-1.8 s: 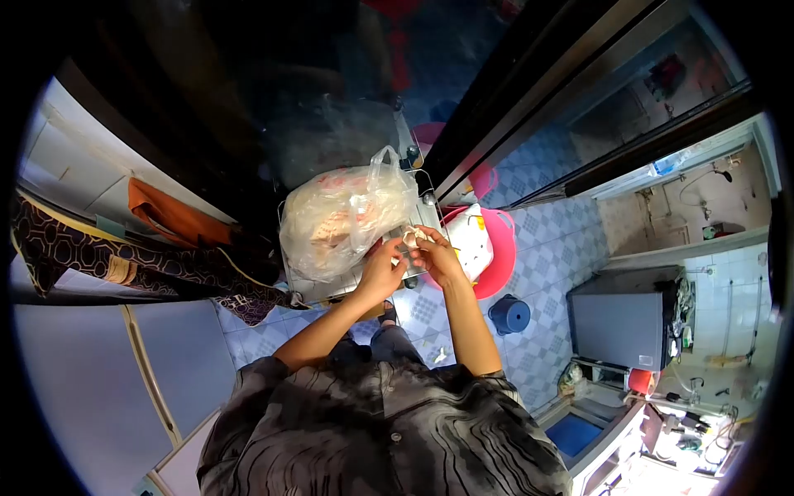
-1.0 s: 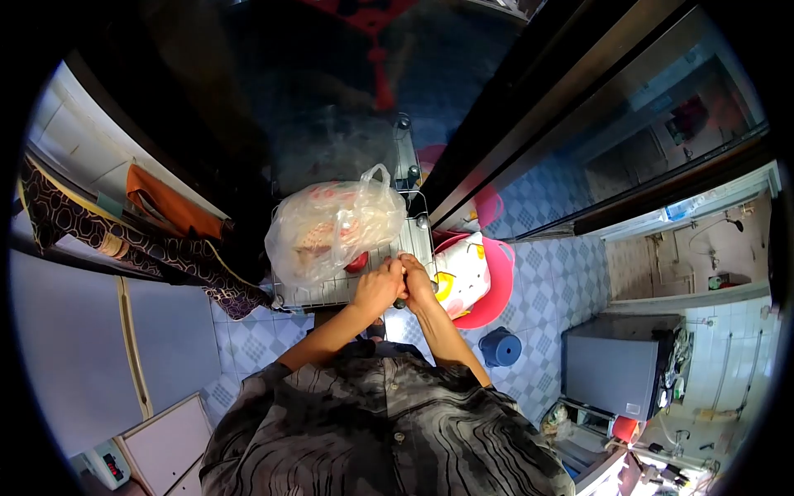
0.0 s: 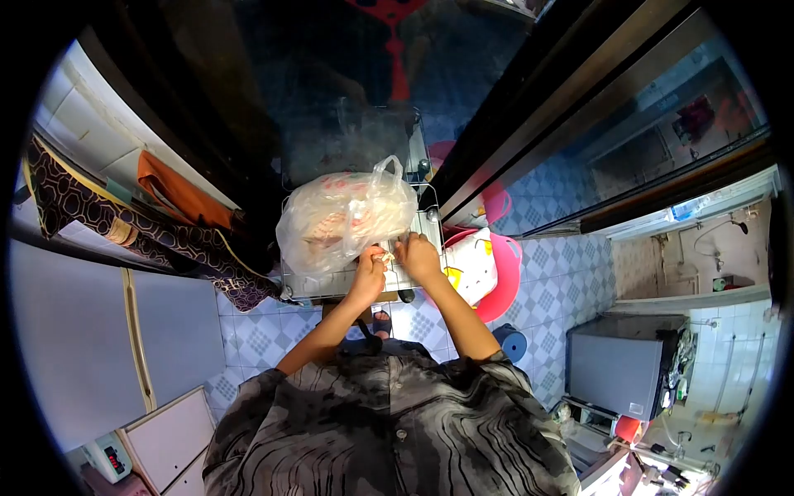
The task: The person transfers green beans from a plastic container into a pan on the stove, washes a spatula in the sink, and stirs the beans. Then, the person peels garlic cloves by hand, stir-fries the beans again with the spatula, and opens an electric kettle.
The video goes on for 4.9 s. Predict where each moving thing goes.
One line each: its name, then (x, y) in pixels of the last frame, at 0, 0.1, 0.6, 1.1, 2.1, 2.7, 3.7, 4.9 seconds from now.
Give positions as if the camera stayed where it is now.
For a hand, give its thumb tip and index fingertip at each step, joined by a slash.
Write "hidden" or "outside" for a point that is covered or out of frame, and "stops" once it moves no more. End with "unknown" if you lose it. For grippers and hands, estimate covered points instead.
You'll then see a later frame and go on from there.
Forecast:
garlic cloves: (386, 257) (386, 259) (390, 277) (400, 275) (396, 262) (396, 252) (397, 293) outside
left hand: (380, 256)/(383, 253) (380, 257)/(383, 254) (383, 274)/(384, 272) (397, 285)/(392, 279) (394, 270)/(388, 265) (390, 248)/(393, 252) (391, 285)/(393, 288) (543, 489)/(538, 494)
right hand: (399, 241)/(409, 244) (397, 243)/(408, 245) (396, 272)/(390, 279) (403, 267)/(393, 287) (405, 255)/(393, 267) (408, 243)/(395, 256) (397, 298)/(403, 298) outside

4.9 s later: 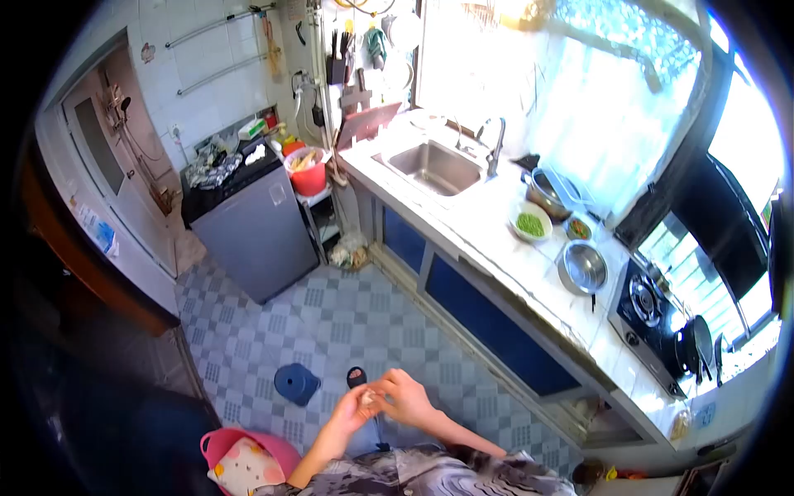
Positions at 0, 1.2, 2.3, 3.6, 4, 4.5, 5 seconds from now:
garlic cloves: (368, 398) hidden hidden hidden hidden hidden (513, 257)
cleaver with wooden handle: (346, 99) (346, 65) (351, 43) (531, 223) (560, 284) (568, 252) (559, 243)
left hand: (361, 385)/(371, 387) (307, 165)/(312, 163) (324, 134)/(331, 134) (509, 261)/(504, 267) (532, 279)/(540, 277) (530, 267)/(531, 265) (513, 259)/(517, 258)
right hand: (378, 395)/(377, 387) (345, 78)/(351, 72) (356, 43)/(359, 41) (483, 288)/(507, 290) (509, 334)/(530, 337) (524, 308)/(540, 307) (521, 300)/(535, 297)

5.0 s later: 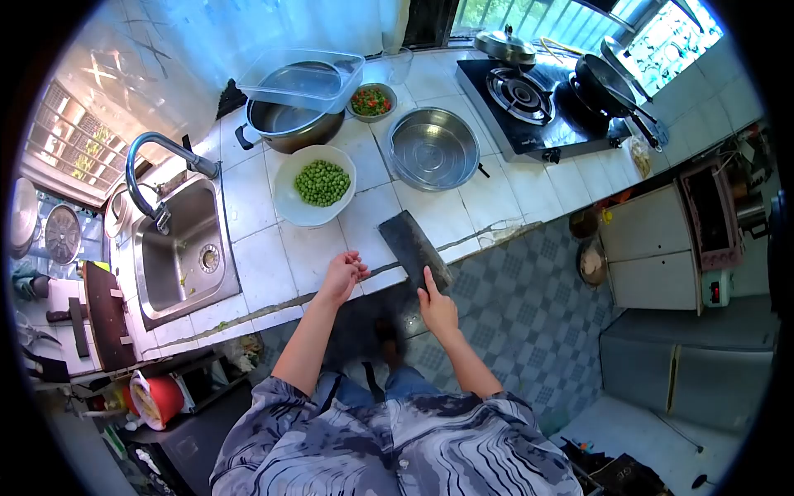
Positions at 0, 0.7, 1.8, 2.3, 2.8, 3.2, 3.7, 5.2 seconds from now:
garlic cloves: (356, 263) hidden (378, 241) (414, 247) (304, 291) (222, 324) (152, 352) (149, 289)
cleaver with wooden handle: (416, 254) (421, 252) (429, 264) (441, 276) (409, 272) (280, 299) (86, 315) (75, 340)
left hand: (360, 267)/(359, 253) (380, 257)/(380, 258) (375, 237)/(371, 236) (394, 235)/(392, 234) (393, 230)/(382, 230) (214, 276)/(220, 277) (145, 343)/(146, 347) (144, 277)/(145, 279)
right hand: (423, 293)/(431, 270) (430, 288)/(435, 267) (433, 300)/(441, 277) (463, 301)/(456, 325) (430, 298)/(434, 326) (284, 333)/(270, 332) (70, 336)/(67, 330) (80, 327)/(75, 321)

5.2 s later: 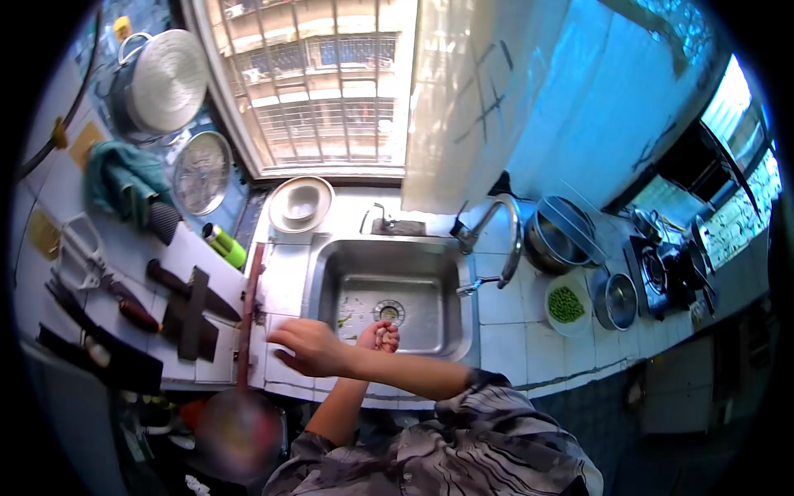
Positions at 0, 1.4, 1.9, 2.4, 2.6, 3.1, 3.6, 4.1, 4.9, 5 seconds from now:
garlic cloves: (386, 336) (445, 299) (407, 310) (385, 325) (374, 327) (366, 334) (374, 311) (375, 311) (358, 331) (361, 331)
left hand: (386, 320)/(389, 325) (449, 285)/(453, 289) (396, 293)/(421, 291) (374, 305)/(402, 307) (365, 307)/(391, 309) (363, 308)/(381, 315) (364, 306)/(379, 304) (364, 304)/(374, 305) (354, 300)/(381, 303) (354, 299)/(384, 301)
right hand: (285, 354)/(280, 342) (452, 230)/(452, 219) (431, 278)/(429, 272) (394, 308)/(395, 304) (383, 320)/(383, 316) (370, 327)/(373, 325) (378, 301)/(382, 303) (389, 296)/(389, 302) (355, 339)/(356, 331) (355, 342)/(356, 332)

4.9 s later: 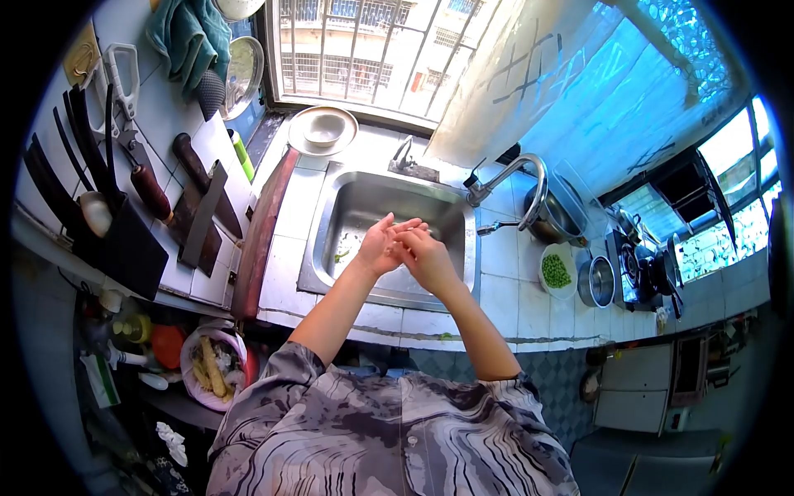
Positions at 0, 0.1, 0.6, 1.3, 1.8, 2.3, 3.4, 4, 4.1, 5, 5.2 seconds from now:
garlic cloves: (397, 244) (397, 246) (404, 243) (401, 246) (414, 245) (431, 241) (294, 340) (206, 389) (206, 386) (189, 409) (189, 404)
left hand: (393, 215)/(421, 222) (392, 216)/(421, 222) (393, 221)/(417, 227) (407, 236)/(409, 231) (413, 236)/(419, 234) (438, 240)/(438, 235) (289, 353)/(289, 348) (194, 411)/(193, 402) (195, 407)/(195, 399) (177, 425)/(174, 413) (178, 419)/(177, 409)
right hand: (400, 249)/(402, 240) (396, 253)/(399, 243) (412, 239)/(413, 239) (417, 230)/(420, 233) (426, 233)/(427, 237) (442, 233)/(444, 236) (291, 352)/(297, 352) (194, 394)/(202, 399) (194, 396)/(202, 399) (192, 387)/(188, 378) (181, 396)/(181, 390)

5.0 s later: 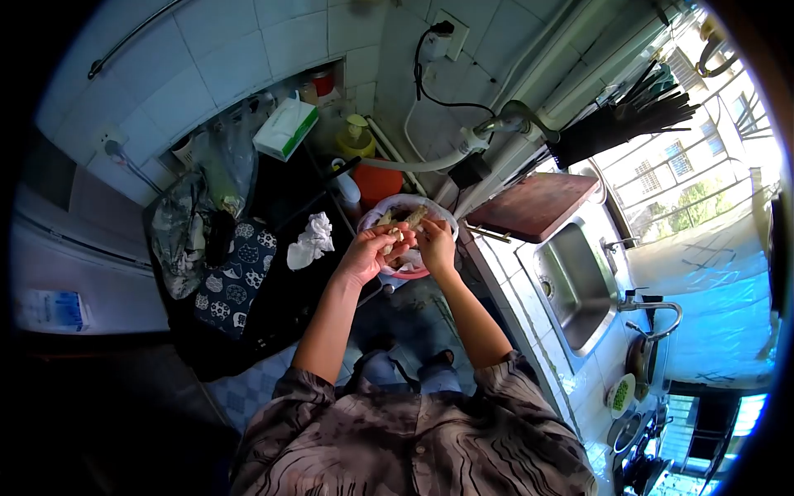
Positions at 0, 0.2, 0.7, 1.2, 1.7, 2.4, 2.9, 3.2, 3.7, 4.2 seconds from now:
garlic cloves: (395, 238) (392, 235) (407, 235) (407, 236) (417, 249) (559, 484) (648, 491) (648, 484) (648, 484) hidden
left hand: (395, 238)/(405, 228) (395, 235)/(402, 228) (412, 244)/(417, 231) (401, 237)/(408, 226) (434, 234)/(449, 239) (574, 491)/(571, 493) (653, 493)/(652, 494) (663, 482)/(660, 478) (660, 478)/(662, 476) (638, 495)/(635, 495)
right hand: (419, 229)/(423, 221) (418, 225)/(422, 221) (418, 242)/(416, 235) (424, 228)/(421, 226) (427, 261)/(427, 250) outside outside outside outside outside

